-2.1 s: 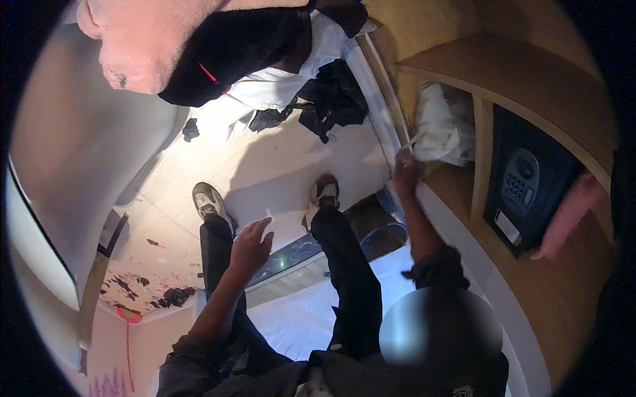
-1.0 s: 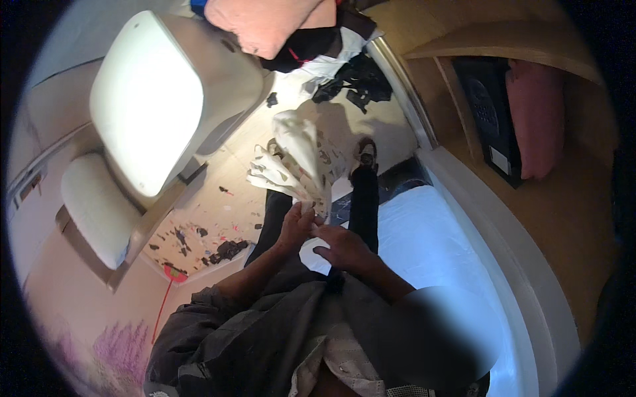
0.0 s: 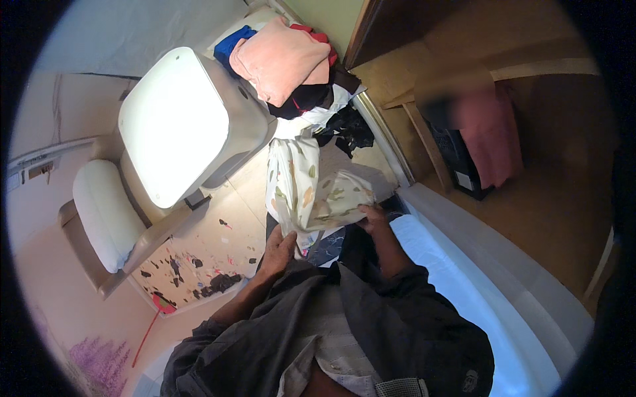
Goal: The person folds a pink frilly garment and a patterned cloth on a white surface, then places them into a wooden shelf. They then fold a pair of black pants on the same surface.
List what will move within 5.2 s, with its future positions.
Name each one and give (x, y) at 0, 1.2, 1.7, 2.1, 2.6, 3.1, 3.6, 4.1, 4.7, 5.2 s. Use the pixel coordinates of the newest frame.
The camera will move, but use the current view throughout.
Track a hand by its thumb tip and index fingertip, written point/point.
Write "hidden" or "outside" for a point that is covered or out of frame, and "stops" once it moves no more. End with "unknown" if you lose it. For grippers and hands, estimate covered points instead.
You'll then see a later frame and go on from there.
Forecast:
white cactus-patterned cloth: (313, 194) (319, 214) (311, 191) (300, 164) (301, 137) (321, 167) (331, 160) (326, 173) (357, 203) (352, 185)
left hand: (292, 233)/(297, 227) (290, 221)/(296, 213) (293, 220)/(299, 208) (320, 219)/(320, 206) (268, 152)/(292, 147) (276, 184)/(279, 164) (267, 200)/(274, 178) (281, 182)/(283, 175) (341, 218)/(350, 199) (308, 202)/(313, 179)
right hand: (358, 205)/(362, 194) (332, 221)/(341, 195) (337, 210)/(352, 178) (315, 193)/(341, 170) (317, 209)/(301, 189) (355, 186)/(370, 154) (372, 186)/(371, 169) (370, 196)/(374, 175) (390, 139)/(389, 125) (425, 142)/(451, 120)

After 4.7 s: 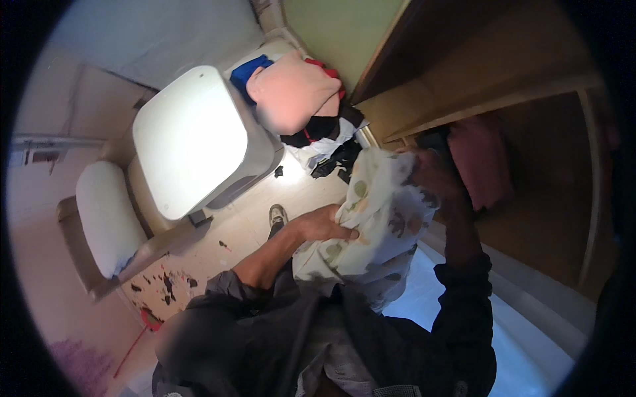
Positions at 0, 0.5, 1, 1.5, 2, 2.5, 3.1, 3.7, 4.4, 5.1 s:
white cactus-patterned cloth: (370, 223) (365, 208) (350, 212) (339, 219) (338, 217) (332, 220) (329, 220) (328, 221) (326, 221) (322, 213)
left hand: (357, 236)/(363, 220) (327, 221)/(330, 203) (312, 216)/(317, 208) (302, 225)/(300, 223) (300, 218)/(302, 216) (297, 218)/(297, 216) (294, 221)/(294, 218) (291, 221)/(293, 219) (291, 218)/(293, 215) (290, 220)/(290, 213)
right hand: (398, 168)/(397, 157) (427, 171)/(448, 152) (374, 230)/(372, 222) (364, 223)/(366, 219) (367, 220)/(365, 216) (363, 230)/(364, 217) (362, 227)/(362, 219) (362, 228)/(361, 221) (371, 244)/(368, 238) (371, 236)/(369, 224)

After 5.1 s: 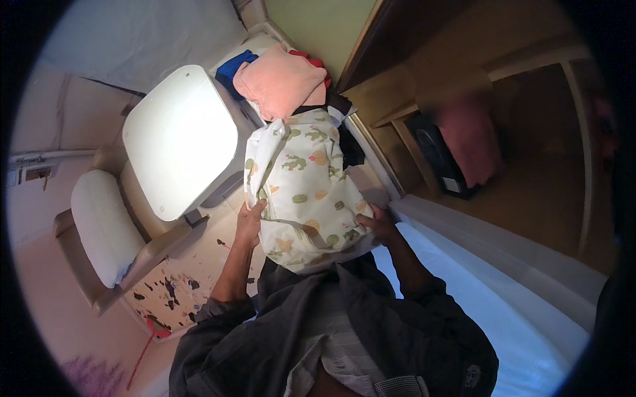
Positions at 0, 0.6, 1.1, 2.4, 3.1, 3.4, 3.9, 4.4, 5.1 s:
white cactus-patterned cloth: (301, 194) (315, 203) (338, 189) hidden (399, 156) stops
light pink garment: (280, 81) (280, 81) (280, 81) (280, 81) (280, 81) (280, 81) (280, 81) (280, 81) (284, 95)
left hand: (264, 200)/(266, 194) (280, 178)/(288, 177) (305, 153)/(320, 147) (333, 190)/(338, 189) (273, 211)/(280, 209) (238, 199)/(243, 195) (182, 151)/(174, 140) (180, 153)/(174, 140) (183, 160)/(177, 143)
right hand: (359, 217)/(358, 207) (340, 253)/(354, 252) (361, 238)/(378, 242) (428, 170)/(426, 172) (316, 220)/(316, 223) (296, 211)/(299, 214) (290, 190)/(295, 193) (262, 112)/(271, 118) (254, 88)/(267, 84)

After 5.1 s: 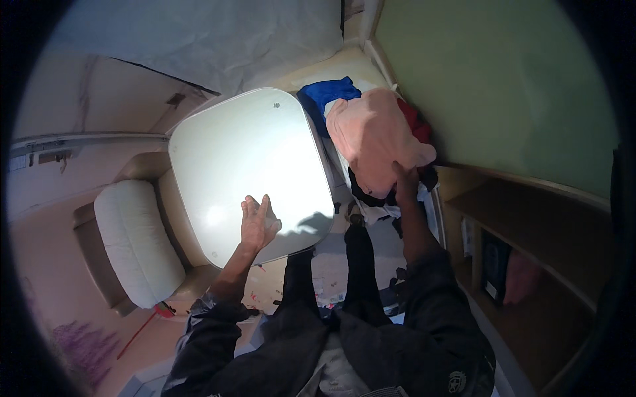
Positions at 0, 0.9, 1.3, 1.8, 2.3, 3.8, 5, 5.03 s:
light pink garment: (378, 139) (215, 205) (204, 238) outside stops
black pants: (373, 198) (373, 198) (373, 198) (368, 138) (373, 145) (263, 220) (233, 243) (231, 240)
left hand: (278, 224)/(264, 196) (220, 214)/(225, 215) (255, 189)/(238, 169) (278, 181)/(263, 160) (280, 180)/(265, 160) (204, 246)/(215, 235) (135, 237)/(146, 197) (136, 231)/(146, 192)
right hand: (395, 162)/(402, 156) (247, 239)/(240, 225) (282, 203)/(279, 190) (381, 153)/(397, 133) (385, 159)/(388, 154) (249, 220)/(245, 210) (155, 104)/(150, 72) (154, 75)/(149, 45)

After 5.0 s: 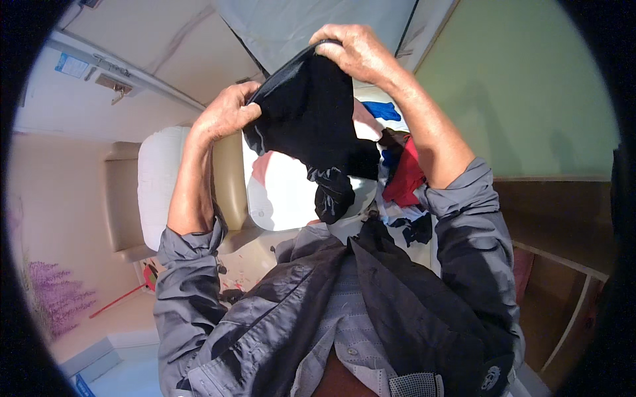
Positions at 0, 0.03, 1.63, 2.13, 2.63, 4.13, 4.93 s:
light pink garment: (283, 174) (283, 174) (283, 174) (283, 174) (283, 174) (399, 214) (399, 238)
black pants: (313, 124) (316, 117) outside hidden hidden (303, 152) (332, 153)

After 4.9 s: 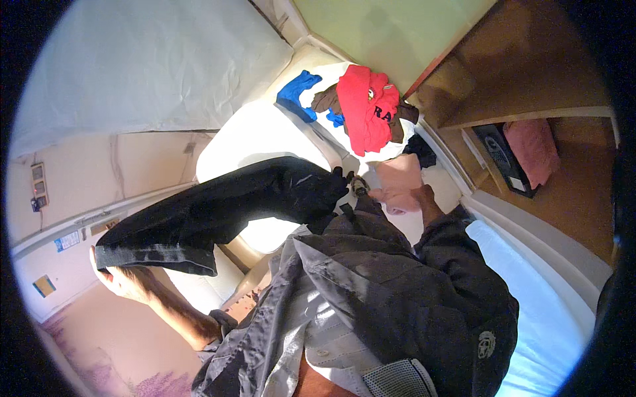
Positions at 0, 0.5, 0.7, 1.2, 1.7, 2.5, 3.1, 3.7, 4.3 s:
light pink garment: (397, 183) (393, 182) (370, 192) stops
black pants: (224, 203) (219, 216) (212, 219) (205, 242) (203, 227) (161, 172) (87, 213) (229, 208) (272, 202)
left hand: (102, 253)/(93, 245) (107, 262)/(95, 253) (118, 247)/(106, 234) (140, 232)/(132, 222) (128, 235)/(122, 224) (34, 233)/(30, 225) unknown
right hand: (409, 195)/(419, 192) (402, 189)/(410, 181) (377, 160)/(380, 159) (201, 217)/(194, 198) (213, 178)/(210, 169) unknown

